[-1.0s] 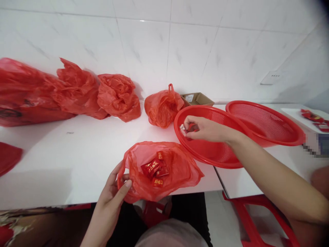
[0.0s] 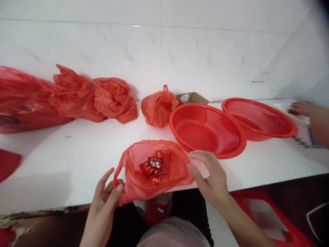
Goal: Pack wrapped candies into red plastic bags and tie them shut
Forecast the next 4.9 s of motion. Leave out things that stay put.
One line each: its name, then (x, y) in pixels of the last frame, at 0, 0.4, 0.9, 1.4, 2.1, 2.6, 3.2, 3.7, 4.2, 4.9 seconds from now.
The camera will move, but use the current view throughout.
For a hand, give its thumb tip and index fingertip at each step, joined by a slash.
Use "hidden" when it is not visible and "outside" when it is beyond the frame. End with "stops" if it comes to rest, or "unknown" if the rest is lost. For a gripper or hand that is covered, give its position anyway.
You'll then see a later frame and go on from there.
red plastic bag: (154, 169) (142, 167) (119, 173) (128, 174) (120, 171) (137, 167) (138, 168) (144, 164) (145, 156) (146, 156)
left hand: (123, 182)/(115, 169) (74, 175)/(71, 176) (10, 120)/(22, 113) (139, 152)/(141, 141) (130, 139)/(132, 146) (119, 141)/(133, 134) (102, 163)/(112, 162) (128, 152)/(131, 154) (131, 149)/(133, 149) (130, 150)/(132, 149)
right hand: (191, 163)/(188, 153) (198, 135)/(198, 121) (175, 108)/(166, 99) (114, 124)/(109, 116) (118, 138)/(117, 128) (128, 137)/(127, 141) (158, 146)/(159, 153) (151, 146)/(154, 147) (153, 142)/(156, 142) (154, 140)/(157, 142)

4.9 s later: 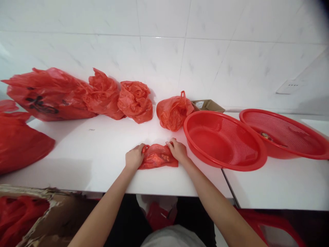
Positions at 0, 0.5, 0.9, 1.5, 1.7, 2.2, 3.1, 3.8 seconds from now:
red plastic bag: (158, 156) (156, 157) (155, 158) (154, 157) (154, 156) (151, 155) (24, 163) (110, 128)
left hand: (145, 149)/(145, 147) (145, 148)/(145, 148) (145, 148)/(144, 147) (143, 146)/(143, 147) (138, 146)/(138, 147) (140, 136)/(139, 128) (11, 150)/(23, 151) (97, 117)/(103, 114)
right hand: (168, 142)/(170, 144) (160, 150)/(167, 141) (160, 150)/(166, 142) (167, 144)/(170, 149) (170, 143)/(171, 148) (172, 140)/(172, 146) (169, 146)/(171, 147) (169, 146)/(169, 147)

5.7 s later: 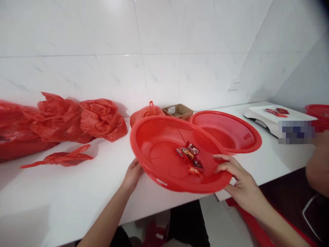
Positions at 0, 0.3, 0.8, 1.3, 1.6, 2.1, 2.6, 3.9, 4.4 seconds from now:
red plastic bag: hidden hidden (146, 124) (144, 108) (133, 91) (132, 175) (92, 183) (130, 205) (137, 188)
red plastic colander basket: (181, 154) (199, 141) stops
right hand: (220, 177)/(216, 174) (218, 168)/(218, 161) (155, 136)/(159, 136) (147, 109)/(148, 111) (147, 97)/(142, 94) (144, 148)/(144, 144) (120, 184)/(122, 170) (141, 196)/(137, 189) (156, 185)/(151, 179)

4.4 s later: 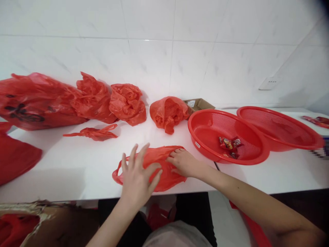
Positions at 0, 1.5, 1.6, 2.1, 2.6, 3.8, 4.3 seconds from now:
red plastic bag: (157, 168) hidden (171, 162) (172, 162) (172, 161) (171, 164) (171, 165)
gold and brown wrapped candy: (227, 143) (169, 161) stops
dark wrapped candy: (234, 154) (234, 154) hidden hidden hidden (223, 147) (166, 164)
right hand: (175, 169)/(169, 163) (179, 155)/(171, 149) (196, 148)/(192, 143) unknown

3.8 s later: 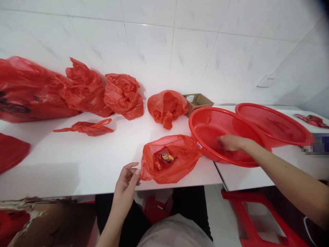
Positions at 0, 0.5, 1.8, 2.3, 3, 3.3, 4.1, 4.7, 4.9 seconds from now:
red plastic bag: (170, 159) (169, 161) (167, 161) (170, 161) (170, 162) (170, 162) (159, 169) (165, 174) (165, 174)
dark wrapped candy: (221, 143) (166, 160) hidden hidden hidden hidden hidden hidden hidden
dark red and white wrapped candy: (236, 139) (236, 139) (165, 157) (158, 172) (158, 172) (158, 172) (158, 172) hidden hidden
left hand: (139, 170)/(138, 165) (143, 168)/(146, 168) (140, 166)/(140, 170) (138, 168)/(139, 172) (137, 172)/(137, 175) (138, 172)/(138, 175) (122, 170)/(122, 172) (139, 179)/(138, 177) (139, 182)/(137, 179)
right hand: (223, 141)/(220, 140) (171, 150)/(167, 148) (174, 153)/(167, 151) (203, 147)/(199, 144) unknown

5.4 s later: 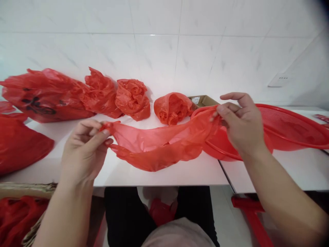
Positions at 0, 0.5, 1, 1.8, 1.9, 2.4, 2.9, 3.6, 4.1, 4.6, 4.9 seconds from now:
red plastic bag: (159, 146) (155, 133) (158, 133) (143, 146) (140, 144) (148, 150) (150, 141) (151, 144) (156, 142) stops
left hand: (120, 132)/(110, 129) (99, 108)/(104, 100) (128, 95)/(135, 89) (146, 110)/(145, 122) (146, 117)/(145, 126) (136, 125)/(144, 121) (139, 124)/(142, 128) (137, 128)/(140, 128) (144, 128)/(146, 130) (144, 132)/(147, 136) (142, 131)/(144, 136)
right hand: (210, 113)/(211, 106) (203, 89)/(203, 82) (187, 87)/(186, 76) (154, 118)/(148, 114) (150, 122)/(145, 119) (148, 126)/(142, 123) (160, 126)/(165, 133) (160, 133)/(166, 133) (168, 135)/(168, 133) (173, 135)/(173, 134) (169, 132)/(173, 133)

